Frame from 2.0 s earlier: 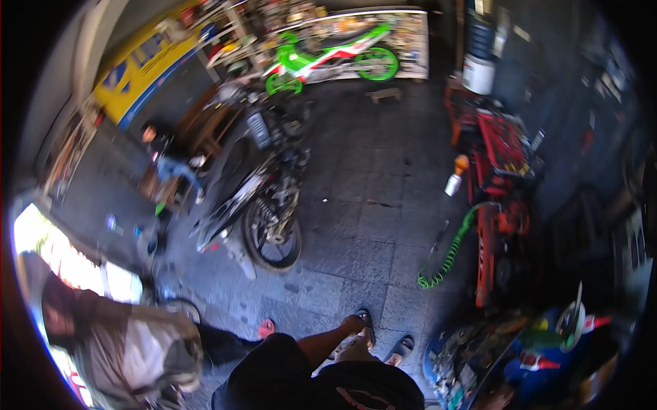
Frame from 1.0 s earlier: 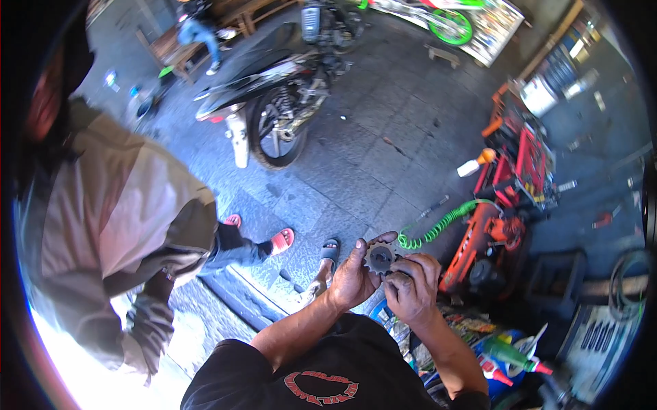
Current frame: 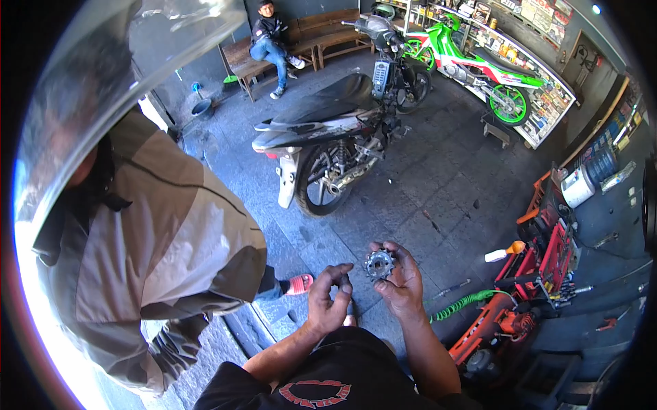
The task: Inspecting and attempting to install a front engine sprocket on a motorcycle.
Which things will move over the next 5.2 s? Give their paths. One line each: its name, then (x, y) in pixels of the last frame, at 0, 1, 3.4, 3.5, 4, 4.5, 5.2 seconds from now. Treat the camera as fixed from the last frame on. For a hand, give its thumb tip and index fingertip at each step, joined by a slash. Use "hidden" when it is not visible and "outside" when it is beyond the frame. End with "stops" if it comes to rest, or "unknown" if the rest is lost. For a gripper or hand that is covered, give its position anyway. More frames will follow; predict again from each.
small metal front sprocket: (379, 264) (327, 162) hidden hidden hidden hidden hidden
black motorcycle with red stripes: (344, 118) (344, 118) (344, 118) (344, 118) (366, 111) (368, 110) (380, 104)
left hand: (347, 286)/(348, 265) (330, 203)/(323, 201) (218, 114)/(214, 116) (244, 96)/(243, 99) (343, 39)/(343, 36) (363, 35)/(361, 32) (378, 47)/(374, 47)
right hand: (377, 286)/(388, 244) (332, 169)/(323, 150) (274, 162)/(279, 167) (260, 176)/(268, 182) (258, 180)/(264, 186) (248, 162)/(254, 172) (269, 176)/(271, 188)

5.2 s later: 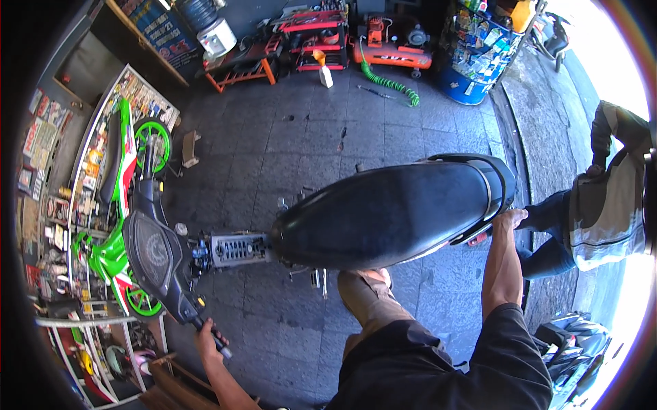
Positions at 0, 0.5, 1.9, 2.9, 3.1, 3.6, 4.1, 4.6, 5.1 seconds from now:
small metal front sprocket: hidden hidden (434, 289) (367, 267) (369, 255) (367, 246) (366, 254) (358, 248) (358, 251)
black motorcycle with red stripes: (313, 236) (312, 213) (371, 207) (349, 217) stops
left hand: (208, 320)/(212, 328) (205, 308)/(210, 319) (237, 301)/(239, 312) (349, 292)/(350, 292) (338, 289)/(339, 287) (340, 270)/(340, 267) (365, 262)/(363, 254) (354, 248)/(356, 247) (355, 249)/(354, 247)
right hand: (524, 210)/(512, 217) (520, 209)/(511, 200) (447, 279)/(443, 283) (368, 273)/(372, 262) (369, 262)/(373, 251) (368, 254)/(370, 242) (364, 261)/(369, 251) (359, 262)/(372, 250) (355, 261)/(369, 249)

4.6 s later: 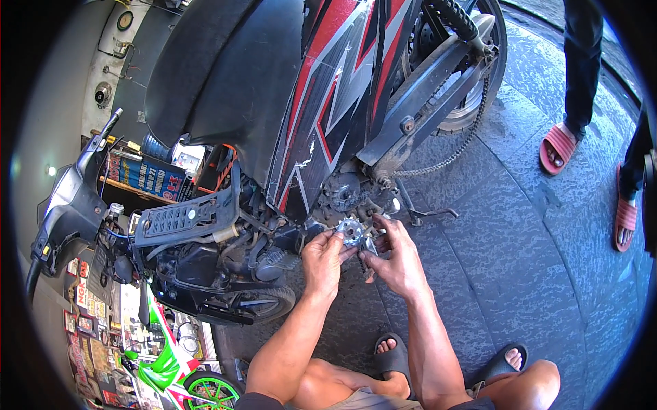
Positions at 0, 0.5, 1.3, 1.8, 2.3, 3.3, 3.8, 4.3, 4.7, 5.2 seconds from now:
small metal front sprocket: (350, 232) (352, 237) (343, 236) (351, 204) (352, 197) (351, 199) (353, 197) (352, 198) (366, 218) (356, 221)
left hand: (338, 234)/(346, 231) (346, 238)/(348, 236) (334, 233)/(334, 230) (327, 234)/(327, 230) (326, 243)/(325, 240) (331, 246)/(329, 243) (335, 249)/(333, 246) (333, 253)/(330, 249) (332, 264)/(330, 260) (331, 277)/(329, 271)
right hand: (367, 256)/(377, 217) (357, 258)/(366, 217) (352, 256)/(356, 214) (347, 220)/(366, 202) (346, 210)/(367, 194) (348, 210)/(363, 189) (347, 209)/(368, 191) (345, 207)/(367, 188) (353, 229)/(372, 203) (348, 234)/(362, 199)

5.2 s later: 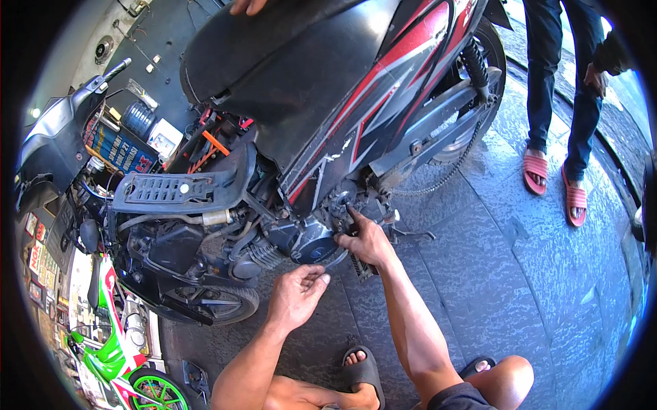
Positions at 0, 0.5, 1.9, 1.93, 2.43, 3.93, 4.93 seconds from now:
small metal front sprocket: (349, 228) (315, 268) (303, 333) (303, 336) (338, 348) (344, 341) (350, 342)
left hand: (327, 277)/(322, 272) (281, 270)/(312, 264) (276, 337)/(315, 310) (276, 338)/(314, 310) (330, 370)/(353, 326) (337, 368)/(361, 325) (331, 368)/(363, 324)
right hand: (341, 238)/(356, 208) (312, 291)/(314, 243) (324, 355)/(295, 303) (323, 358)/(294, 305) (362, 375)/(337, 305) (367, 362)/(348, 301) (373, 354)/(349, 303)

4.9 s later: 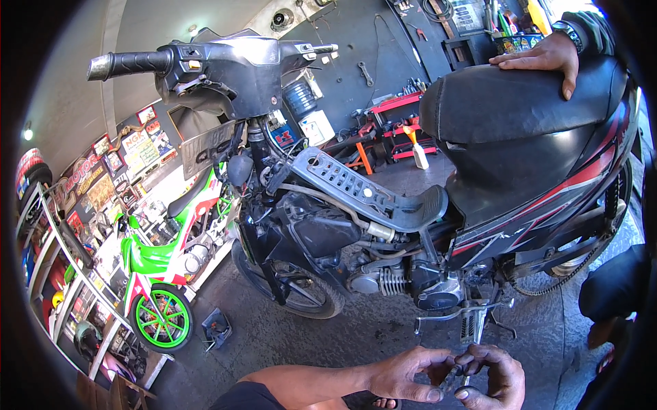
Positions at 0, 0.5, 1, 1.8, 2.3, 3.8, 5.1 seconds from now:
small metal front sprocket: (453, 379) (452, 381) (452, 381) (452, 380) (428, 370) (417, 342) (403, 356)
left hand: (434, 392)/(459, 372) (433, 393)/(458, 373) (434, 396)/(458, 374) (433, 396)/(456, 375) (408, 372)/(433, 349) (391, 326)/(421, 319) (372, 340)/(411, 330)
right hand: (464, 394)/(474, 349) (462, 394)/(474, 350) (462, 394)/(474, 349) (460, 397)/(474, 351) (426, 399)/(450, 346) (419, 380)/(447, 333) (405, 382)/(427, 336)

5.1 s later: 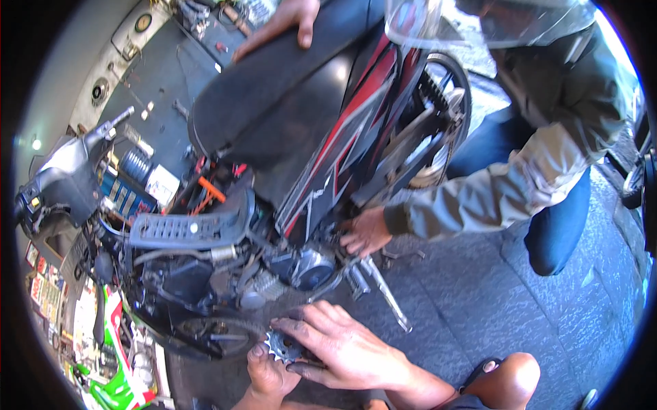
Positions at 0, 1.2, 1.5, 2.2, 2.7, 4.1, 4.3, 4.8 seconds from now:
small metal front sprocket: (284, 344) (287, 332) (293, 325) (315, 324) (312, 321) (344, 292) (341, 293) (327, 303)
left hand: (250, 346)/(287, 318) (255, 331)/(300, 320) (268, 324)/(305, 313) (294, 319)/(316, 317) (293, 319)/(312, 310) (336, 340)/(330, 309) (336, 338)/(329, 306) (304, 320)/(312, 303)
right hand: (302, 364)/(279, 320) (337, 265)/(343, 234) (335, 263)/(340, 233) (338, 317)/(327, 285) (327, 345)/(307, 293) (370, 303)/(338, 270) (364, 307)/(336, 272) (332, 326)/(319, 279)

